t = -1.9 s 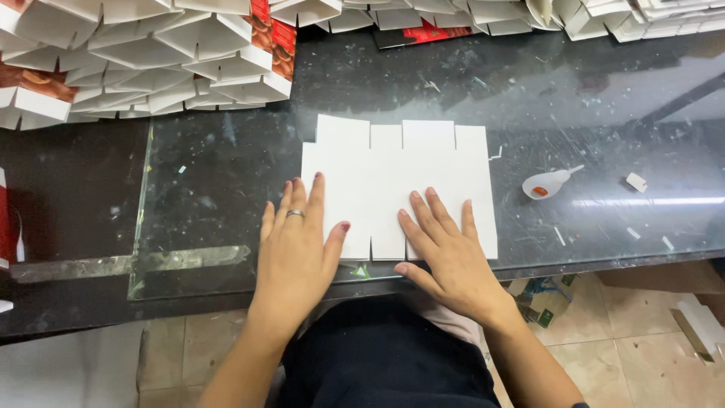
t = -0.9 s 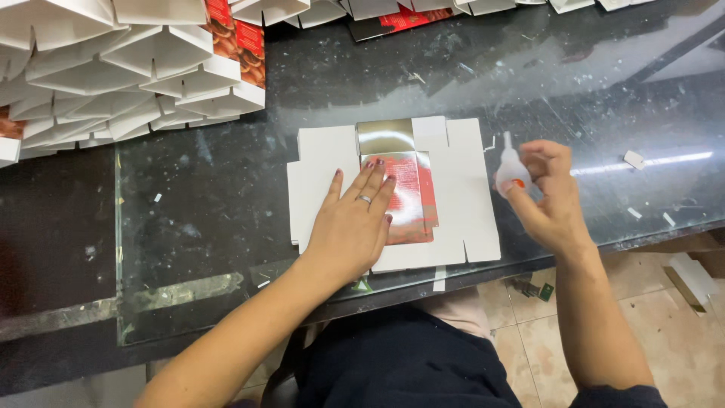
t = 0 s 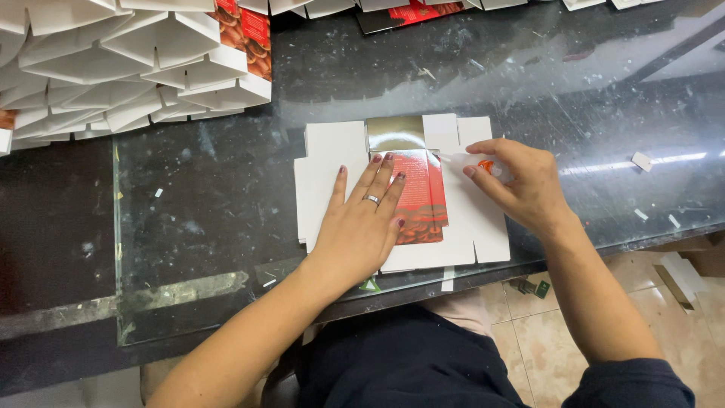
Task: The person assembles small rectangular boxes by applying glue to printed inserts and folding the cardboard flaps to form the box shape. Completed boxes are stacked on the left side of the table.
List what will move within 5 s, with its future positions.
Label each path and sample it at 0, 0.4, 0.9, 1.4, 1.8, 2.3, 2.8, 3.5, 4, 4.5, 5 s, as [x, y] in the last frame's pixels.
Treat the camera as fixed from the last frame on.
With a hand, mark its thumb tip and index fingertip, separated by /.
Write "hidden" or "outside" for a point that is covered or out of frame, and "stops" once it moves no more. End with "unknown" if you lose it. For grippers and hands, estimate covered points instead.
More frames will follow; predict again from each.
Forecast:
small white glue bottle: [480, 167] [480, 166] [483, 215] [488, 246] [478, 170] [562, 160] stops
left hand: [400, 218]/[401, 176] [400, 218]/[401, 176] [399, 217]/[401, 176] [400, 218]/[401, 176] [398, 218]/[400, 176] [406, 227]/[403, 184] [408, 232]/[403, 186] [408, 231]/[405, 183] [409, 230]/[406, 182] [410, 230]/[405, 183] [400, 215]/[385, 162]
right hand: [469, 164]/[471, 150] [468, 163]/[470, 151] [475, 211]/[475, 200] [481, 247]/[480, 236] [466, 168]/[468, 153] [556, 168]/[570, 143] [519, 227]/[519, 201] [444, 207]/[432, 165] [440, 209]/[430, 164] [440, 208]/[430, 165] [446, 223]/[443, 162]

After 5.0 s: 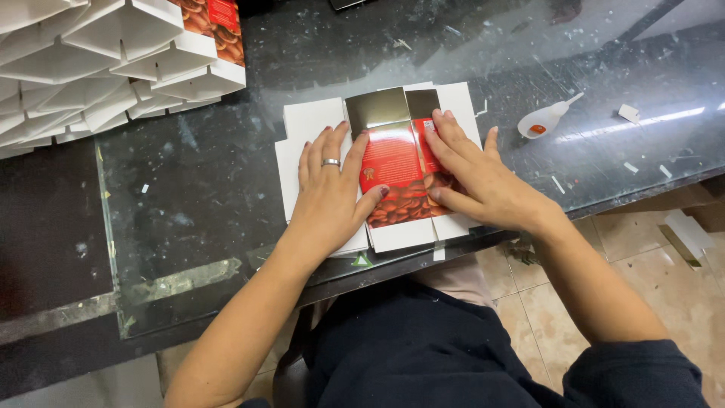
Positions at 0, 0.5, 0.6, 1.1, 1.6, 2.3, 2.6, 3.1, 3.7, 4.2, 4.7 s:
red and black printed carton with white inside: [403, 170] [404, 171] [405, 173] [405, 169] [391, 178] [404, 171] [406, 169] [435, 175] [461, 174] [461, 164] [469, 156]
left hand: [384, 188]/[364, 137] [389, 193]/[373, 137] [388, 192]/[372, 137] [386, 191]/[371, 136] [393, 211]/[348, 142] [387, 206]/[344, 144] [393, 207]/[350, 144] [406, 216]/[388, 150] [452, 241]/[408, 154] [460, 218]/[423, 138] [455, 240]/[436, 168]
right hand: [431, 193]/[423, 132] [427, 185]/[429, 118] [427, 184]/[430, 117] [415, 105]/[431, 48] [444, 176]/[435, 147] [452, 201]/[460, 140] [453, 203]/[464, 134] [517, 168]/[495, 113] [511, 218]/[535, 131] [506, 194]/[510, 126] [507, 180]/[544, 113]

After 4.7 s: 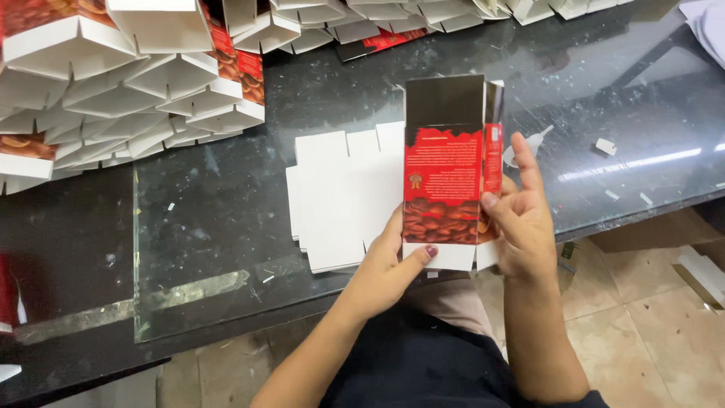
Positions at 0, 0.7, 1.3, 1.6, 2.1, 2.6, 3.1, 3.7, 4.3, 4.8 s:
red and black printed carton with white inside: [357, 198] [357, 198] [388, 178] [398, 182] [404, 183] [396, 181] [393, 181] [394, 181] [397, 180] [406, 181]
small white glue bottle: [532, 143] [532, 143] [532, 143] [532, 143] [490, 157] [448, 157] [445, 157] [457, 214] [520, 170] [520, 175]
left hand: [439, 248]/[422, 186] [228, 55]/[163, 10] [369, 201]/[356, 143] [402, 209]/[391, 166] [388, 217]/[388, 179] stops
right hand: [485, 197]/[516, 140] [449, 238]/[452, 194] [376, 263]/[375, 217] [461, 222]/[448, 214] [494, 170]/[507, 128] [442, 159]/[442, 149] [436, 159]/[437, 147] [450, 219]/[450, 206] [512, 176]/[523, 160] [468, 223]/[475, 199]

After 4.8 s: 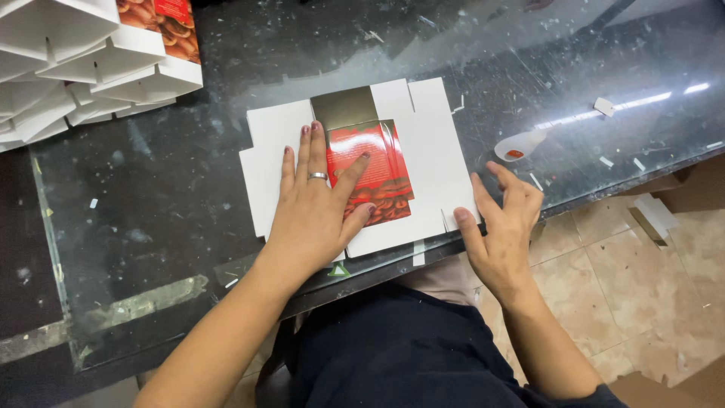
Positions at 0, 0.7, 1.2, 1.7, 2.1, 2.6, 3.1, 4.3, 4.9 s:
red and black printed carton with white inside: [392, 168] [382, 169] [375, 172] [373, 170] [372, 172] [371, 173] [378, 168] [394, 175] [418, 191]
left hand: [371, 204]/[367, 153] [372, 208]/[368, 157] [370, 208]/[364, 158] [370, 207]/[364, 156] [369, 207]/[361, 153] [350, 189]/[325, 135] [345, 181]/[316, 143] [343, 221]/[345, 180] [380, 239]/[351, 173]
right hand: [462, 210]/[469, 178] [438, 177]/[422, 144] [394, 183]/[394, 124] [392, 186]/[393, 126] [395, 181]/[391, 126] [394, 181]/[392, 125] [419, 161]/[425, 104] [433, 240]/[466, 154] [496, 196]/[494, 128]

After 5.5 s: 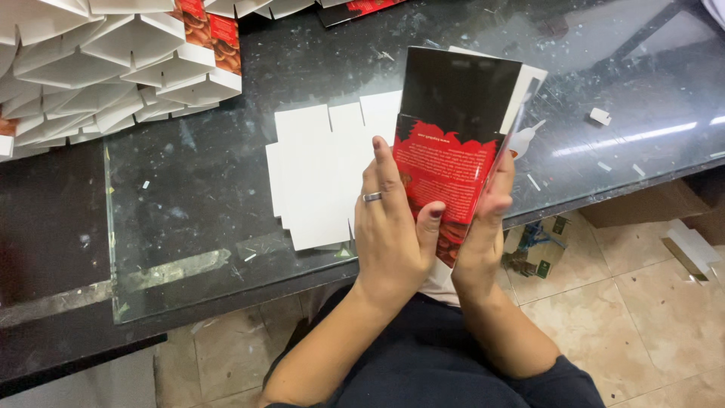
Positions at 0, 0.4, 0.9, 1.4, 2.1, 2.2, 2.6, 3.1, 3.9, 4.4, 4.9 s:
red and black printed carton with white inside: [453, 159] [447, 152] [373, 138] hidden hidden hidden hidden hidden hidden hidden hidden
red and black printed carton with white inside: [328, 172] [328, 172] [328, 172] [328, 172] [392, 154] [396, 159] [394, 167] [392, 166] stops
small white glue bottle: [523, 139] [523, 139] [523, 139] [523, 139] [523, 139] [523, 139] [510, 148] [440, 138] [429, 135] [438, 177] [447, 211]
left hand: [438, 205]/[373, 136] [420, 183]/[383, 127] [334, 205]/[298, 140] unknown
right hand: [515, 202]/[495, 129] [494, 174]/[507, 117] [466, 169]/[470, 125] [438, 188]/[437, 148] [379, 246]/[376, 197] [398, 237]/[397, 214] [496, 158]/[542, 111] [429, 143]/[429, 126] [418, 133]/[419, 122] [431, 175]/[427, 164] [440, 211]/[433, 199]

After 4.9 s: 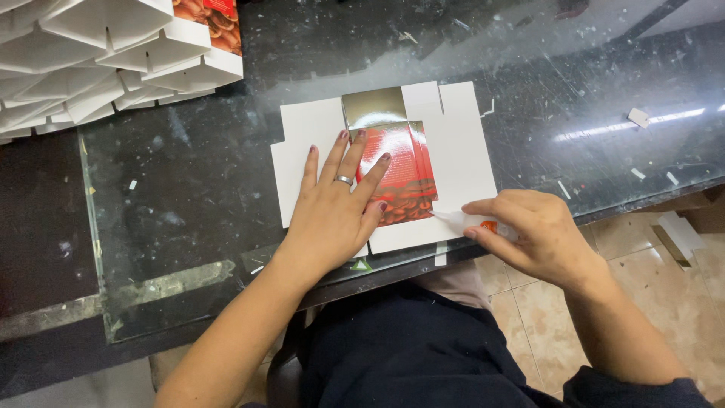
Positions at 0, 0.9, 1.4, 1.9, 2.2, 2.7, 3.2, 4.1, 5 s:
small white glue bottle: [480, 224] [557, 135] stops
left hand: [382, 201]/[386, 160] [388, 210]/[390, 163] [390, 213]/[388, 168] [390, 214]/[388, 164] [390, 212]/[388, 164] [389, 212]/[387, 164] [390, 211]/[383, 158] [389, 212]/[385, 160] [386, 205]/[368, 147]
right hand: [472, 224]/[464, 210] [546, 139]/[577, 119] [492, 215]/[498, 175] [433, 163]/[426, 118] [430, 167]/[426, 119] [421, 173]/[424, 120] [433, 171]/[426, 120] [420, 178]/[423, 126] [424, 174]/[424, 122]

